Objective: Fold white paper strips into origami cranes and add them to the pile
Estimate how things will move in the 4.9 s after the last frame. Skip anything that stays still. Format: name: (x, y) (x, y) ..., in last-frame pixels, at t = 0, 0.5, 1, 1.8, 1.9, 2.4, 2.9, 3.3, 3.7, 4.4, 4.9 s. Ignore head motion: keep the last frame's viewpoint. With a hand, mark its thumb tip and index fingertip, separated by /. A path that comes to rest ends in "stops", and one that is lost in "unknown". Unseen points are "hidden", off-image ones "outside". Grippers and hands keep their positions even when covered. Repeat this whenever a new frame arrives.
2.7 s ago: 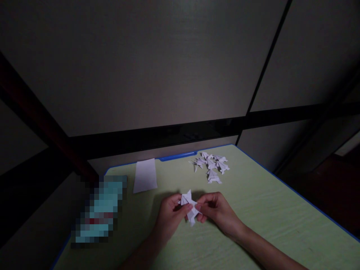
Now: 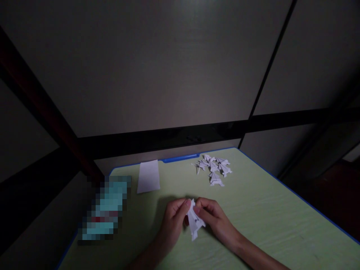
white origami figure: (194, 221) (194, 217) (192, 209) (191, 205) (191, 204) (194, 207) (196, 206) (196, 201) (197, 205) (193, 217) (192, 214)
left hand: (192, 200)/(189, 216) (191, 198)/(188, 214) (189, 197)/(190, 208) (189, 197)/(189, 207) (189, 197)/(189, 207) (194, 200)/(192, 210) (194, 201)/(195, 206) (195, 204)/(195, 202) (198, 211)/(194, 201) (192, 212)/(204, 218) (179, 218)/(197, 220)
right hand: (195, 206)/(201, 218) (195, 206)/(206, 214) (195, 205)/(200, 212) (197, 218)/(198, 208) (195, 214)/(197, 208) (194, 206)/(200, 213) (195, 206)/(201, 212) (199, 203)/(202, 204) (199, 204)/(205, 205) (197, 222)/(200, 226) (197, 217)/(195, 216)

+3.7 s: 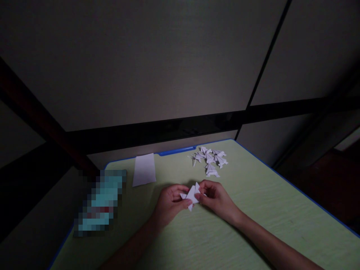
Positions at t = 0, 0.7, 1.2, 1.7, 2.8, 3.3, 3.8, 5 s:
white origami figure: (192, 196) (188, 208) (187, 205) (190, 201) (190, 200) (191, 198) stops
left hand: (193, 202)/(190, 193) (187, 203)/(200, 208) (175, 209)/(192, 210) (189, 203)/(191, 204) (188, 199)/(190, 200) (190, 201)/(193, 203) (187, 220)/(197, 204) (187, 210)/(192, 211)
right hand: (194, 195)/(200, 196) (192, 212)/(195, 216) (192, 207)/(190, 207) (193, 200)/(188, 207) (192, 198)/(189, 202) (192, 198)/(194, 197) (193, 201)/(193, 197) (194, 199)/(197, 194)

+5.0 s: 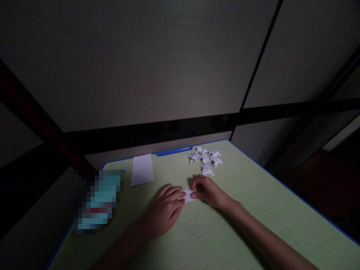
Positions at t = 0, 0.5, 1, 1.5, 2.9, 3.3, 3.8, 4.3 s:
left hand: (183, 207)/(189, 208) (180, 206)/(186, 209) (186, 201)/(189, 197) (185, 201)/(187, 200) (184, 203)/(185, 207) (183, 205)/(185, 208) (180, 205)/(186, 192) (180, 202)/(186, 188)
right hand: (190, 197)/(193, 192) (189, 199)/(191, 194) (188, 199)/(189, 195) (189, 200)/(189, 199) (190, 200)/(191, 205) (192, 204)/(192, 209) (193, 202)/(194, 207) (195, 199)/(191, 202)

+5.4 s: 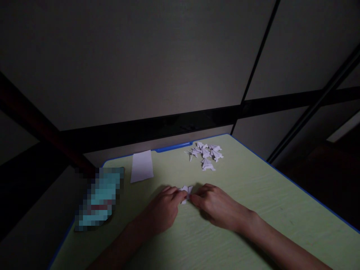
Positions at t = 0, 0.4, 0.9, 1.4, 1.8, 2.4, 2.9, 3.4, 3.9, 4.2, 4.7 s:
white origami figure: (186, 194) (186, 193) (183, 191) (182, 194) (184, 196) (182, 195) (189, 184) stops
left hand: (176, 203)/(189, 199) (169, 202)/(181, 186) (181, 195)/(183, 191) (185, 195)/(182, 197) (186, 196)/(182, 198) (182, 191)/(176, 174) (176, 188)/(177, 182) (178, 191)/(183, 190) (182, 193)/(187, 193) stops
right hand: (200, 205)/(190, 204) (197, 202)/(193, 200) (186, 198)/(192, 189) (185, 201)/(192, 191) (186, 197)/(190, 191) (184, 204)/(185, 192) (198, 185)/(194, 182) (193, 188)/(189, 185) (193, 187)/(191, 190) (193, 188)/(192, 190) (194, 190)/(192, 188)

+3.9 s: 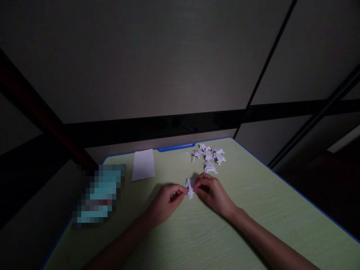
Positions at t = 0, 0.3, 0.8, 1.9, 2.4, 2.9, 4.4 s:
white origami figure: (190, 188) (190, 188) (191, 189) (193, 190) (192, 192) (210, 170) (226, 171)
left hand: (184, 195)/(189, 195) (184, 196)/(189, 196) (183, 195)/(188, 194) (184, 198)/(190, 198) (184, 199)/(190, 198) (182, 196)/(187, 196) (211, 167)/(213, 169)
right hand: (195, 189)/(193, 192) (195, 190)/(194, 192) (196, 192)/(194, 190) (196, 192)/(200, 190) (194, 197)/(200, 194) (212, 171)/(215, 171) (229, 174)/(231, 172)

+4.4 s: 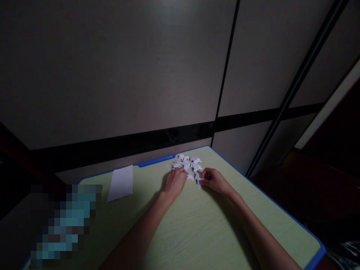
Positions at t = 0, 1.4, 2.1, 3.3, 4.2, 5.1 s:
white origami figure: (199, 179) (200, 177) (201, 176) (192, 173) (189, 174) (189, 174)
white origami figure: (190, 175) (189, 174) (190, 171) (187, 165) hidden hidden
left hand: (186, 177)/(189, 179) (182, 181)/(188, 174) (185, 176)/(186, 176) (182, 172)/(185, 172) (129, 194)/(136, 187) (122, 198)/(132, 189)
right hand: (201, 182)/(203, 180) (206, 179)/(205, 177) (206, 181)/(204, 177) (199, 174)/(199, 173) (163, 214)/(157, 218) (158, 215)/(154, 219)

